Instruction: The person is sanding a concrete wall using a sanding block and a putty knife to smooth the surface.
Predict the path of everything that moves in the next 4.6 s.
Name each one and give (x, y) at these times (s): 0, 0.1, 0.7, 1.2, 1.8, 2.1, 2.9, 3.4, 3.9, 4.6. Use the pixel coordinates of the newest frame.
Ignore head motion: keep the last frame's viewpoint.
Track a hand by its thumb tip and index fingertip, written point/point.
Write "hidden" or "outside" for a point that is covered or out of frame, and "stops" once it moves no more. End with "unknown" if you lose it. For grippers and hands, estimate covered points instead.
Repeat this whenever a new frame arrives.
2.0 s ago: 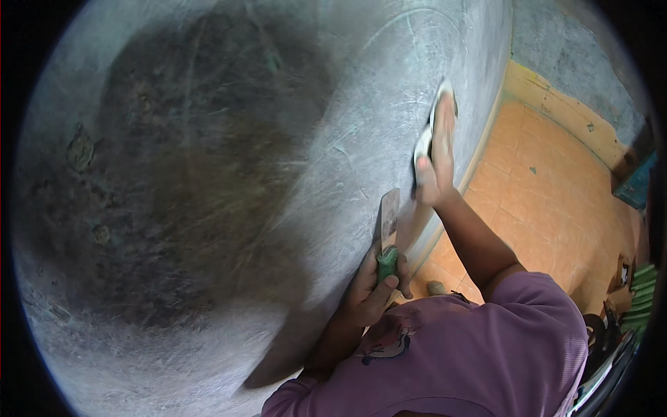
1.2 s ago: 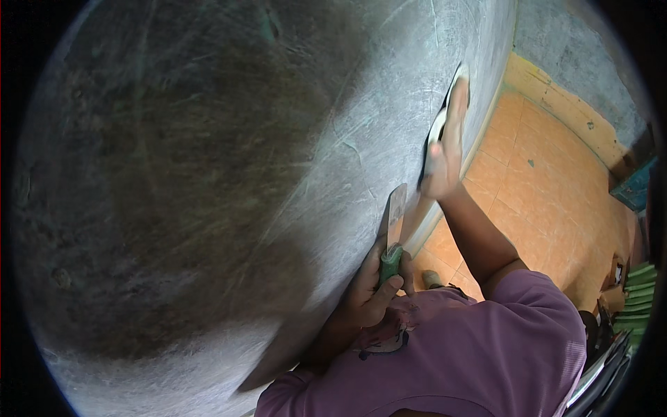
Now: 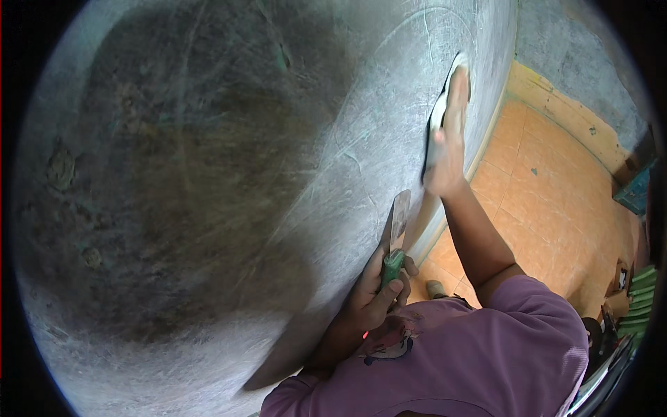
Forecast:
white sanding pad: (443, 104) (433, 146) (459, 107) (451, 93) (434, 146) (446, 115) (452, 105) (438, 121) (433, 156) (453, 96)
left hand: (400, 279)/(394, 234) (399, 281)/(394, 236) (402, 276)/(398, 237) (400, 272)/(395, 234) (400, 270)/(405, 254) (400, 272)/(402, 247) (403, 265)/(404, 241) (402, 268)/(402, 240) (405, 270)/(404, 240) (405, 269)/(395, 229)
right hand: (441, 135)/(462, 81) (431, 161)/(451, 104) (446, 136)/(467, 94) (443, 118)/(465, 79) (422, 177)/(446, 121) (436, 141)/(463, 105) (441, 133)/(467, 95) (429, 152)/(455, 104) (425, 170)/(449, 122) (435, 124)/(465, 89)

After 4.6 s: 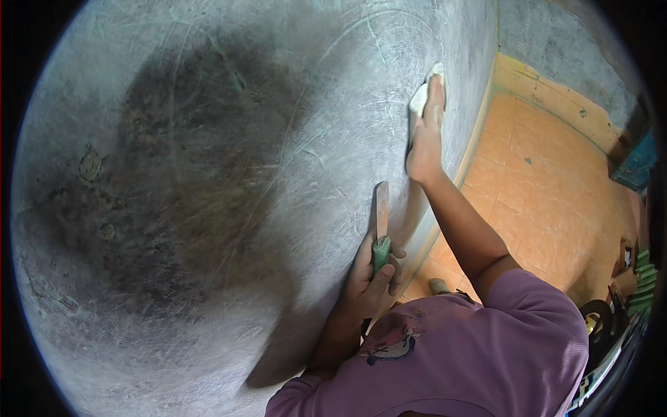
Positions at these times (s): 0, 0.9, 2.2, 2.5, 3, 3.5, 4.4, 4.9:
white sanding pad: (425, 94) (421, 94) (425, 93) (433, 111) (432, 102) (415, 105) (410, 106) (403, 136)
right hand: (411, 123)/(437, 86) (407, 122)/(433, 84) (412, 124)/(436, 86) (415, 146)/(438, 104) (416, 137)/(441, 98) (403, 139)/(431, 95) (402, 140)/(427, 91) (398, 156)/(419, 102)

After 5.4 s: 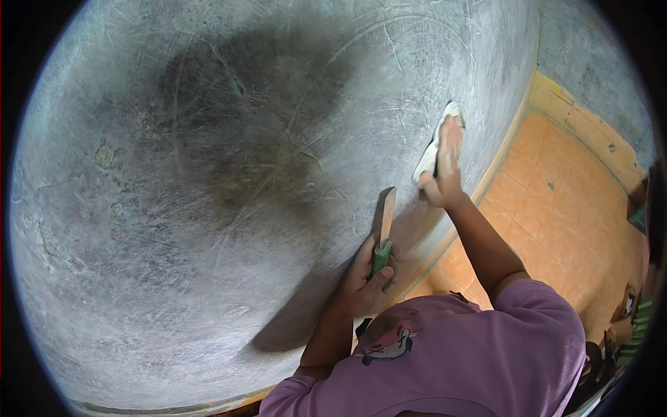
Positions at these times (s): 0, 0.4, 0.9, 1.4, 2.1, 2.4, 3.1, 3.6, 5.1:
putty knife with green handle: (385, 232) (382, 233) (385, 233) (383, 232) (383, 237) (377, 228) (382, 212) (378, 207) (405, 176)
white sanding pad: (436, 145) (428, 140) (440, 131) (442, 109) (428, 145) (433, 104) (446, 90) (439, 91) (455, 115)
left hand: (391, 268)/(382, 230) (388, 270)/(379, 231) (390, 270)/(381, 231) (389, 271)/(380, 230) (389, 272)/(388, 243) (388, 261)/(375, 227) (399, 245)/(385, 218) (395, 238)/(386, 214) (421, 199)/(412, 185)
right hand: (423, 162)/(448, 116) (416, 160)/(443, 110) (421, 160)/(447, 111) (421, 143)/(450, 96) (414, 178)/(436, 122) (415, 135)/(445, 84) (429, 131)/(448, 79) (425, 129)/(447, 78) (443, 143)/(453, 97)

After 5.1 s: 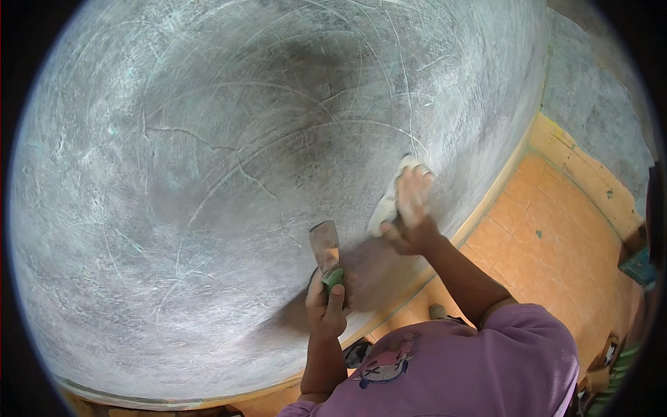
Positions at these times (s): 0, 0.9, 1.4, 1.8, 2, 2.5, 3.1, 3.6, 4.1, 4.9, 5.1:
putty knife with green handle: (328, 257) (340, 245) (356, 231) (360, 224) (368, 217) (377, 208) (368, 207) (373, 205) (374, 200) (407, 176) (412, 169)
white sanding pad: (397, 195) (426, 154) (433, 123) (443, 124) (438, 120) (438, 108) (411, 129) (410, 154) (428, 149) (444, 126) (466, 89)
left hand: (335, 284)/(337, 264) (351, 271)/(353, 259) (365, 257)/(372, 251) (373, 250)/(375, 239) (379, 243)/(383, 235) (392, 233)/(394, 230) (386, 225)/(387, 221) (390, 225)/(391, 218) (386, 224)/(392, 219) (427, 193)/(416, 180) (432, 188)/(418, 173)
right hand: (380, 223)/(397, 176) (415, 175)/(427, 138) (423, 153)/(439, 117) (436, 145)/(438, 119) (438, 130)/(438, 109) (444, 118)/(438, 97) (418, 147)/(406, 122) (408, 170)/(406, 132) (416, 166)/(426, 123) (438, 147)/(443, 105) (452, 114)/(463, 78)

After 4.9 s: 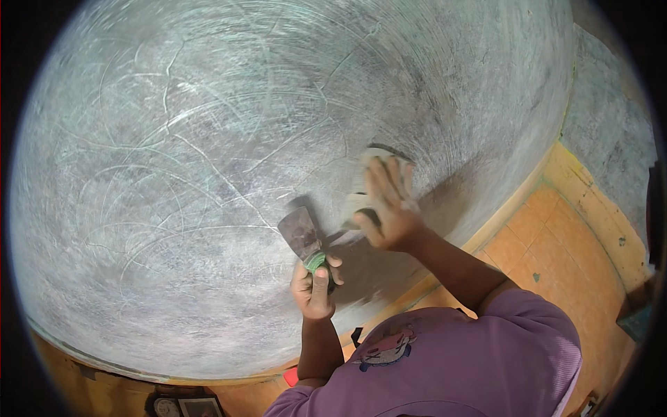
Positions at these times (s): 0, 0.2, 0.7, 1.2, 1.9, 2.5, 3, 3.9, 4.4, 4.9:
putty knife with green handle: (307, 246) (316, 239) (312, 238) (317, 237) (315, 237) (312, 239) (313, 237) (314, 237) (315, 235) (322, 226)
white sanding pad: (373, 188) (412, 140) (399, 130) (375, 140) (410, 132) (365, 144) (371, 170) (374, 177) (399, 175) (419, 167)
left hand: (320, 269)/(323, 249) (330, 264)/(329, 240) (326, 265)/(324, 240) (326, 260)/(331, 245) (328, 264)/(325, 242) (325, 262)/(323, 239) (325, 260)/(324, 237) (327, 260)/(328, 243) (326, 258)/(328, 245) (335, 247)/(336, 232)
right hand: (363, 211)/(374, 162) (386, 173)/(410, 125) (379, 170)/(398, 117) (364, 178)/(383, 123) (383, 173)/(403, 120) (361, 182)/(380, 119) (363, 203)/(361, 146) (364, 210)/(364, 150) (380, 203)/(395, 149) (402, 196)/(415, 149)

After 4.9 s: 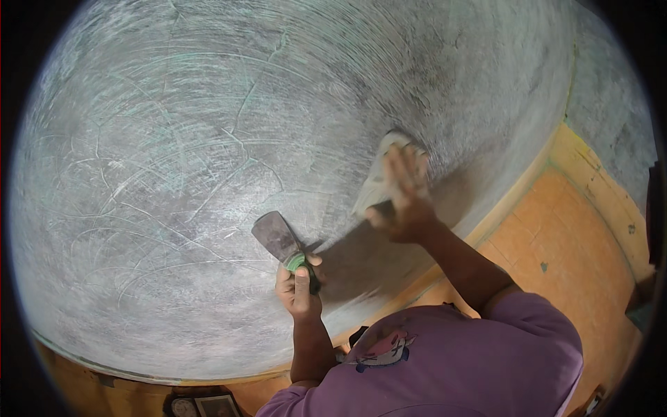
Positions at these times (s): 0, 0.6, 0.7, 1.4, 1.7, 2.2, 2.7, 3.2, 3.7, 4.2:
putty knife with green handle: (286, 247) (319, 216) (328, 210) (374, 182) (374, 182) (376, 184) (391, 180) (402, 178) (391, 179) (387, 185)
white sanding pad: (387, 175) (432, 107) (411, 133) (465, 98) (450, 133) (462, 112) (459, 93) (444, 107) (427, 129) (442, 117)
left hand: (299, 268)/(301, 251) (337, 239)/(331, 218) (345, 231)/(340, 212) (392, 198)/(388, 196) (394, 197)/(387, 193) (397, 200)/(390, 192) (404, 201)/(404, 187) (408, 201)/(411, 189) (401, 200)/(404, 187) (400, 199)/(398, 190)
right hand: (370, 208)/(379, 156) (411, 150)/(434, 96) (398, 169)/(417, 111) (440, 130)/(461, 90) (433, 168)/(445, 120) (444, 144)/(460, 103) (438, 129)/(461, 87) (430, 137)/(456, 92) (424, 150)/(442, 98) (431, 143)/(438, 89)

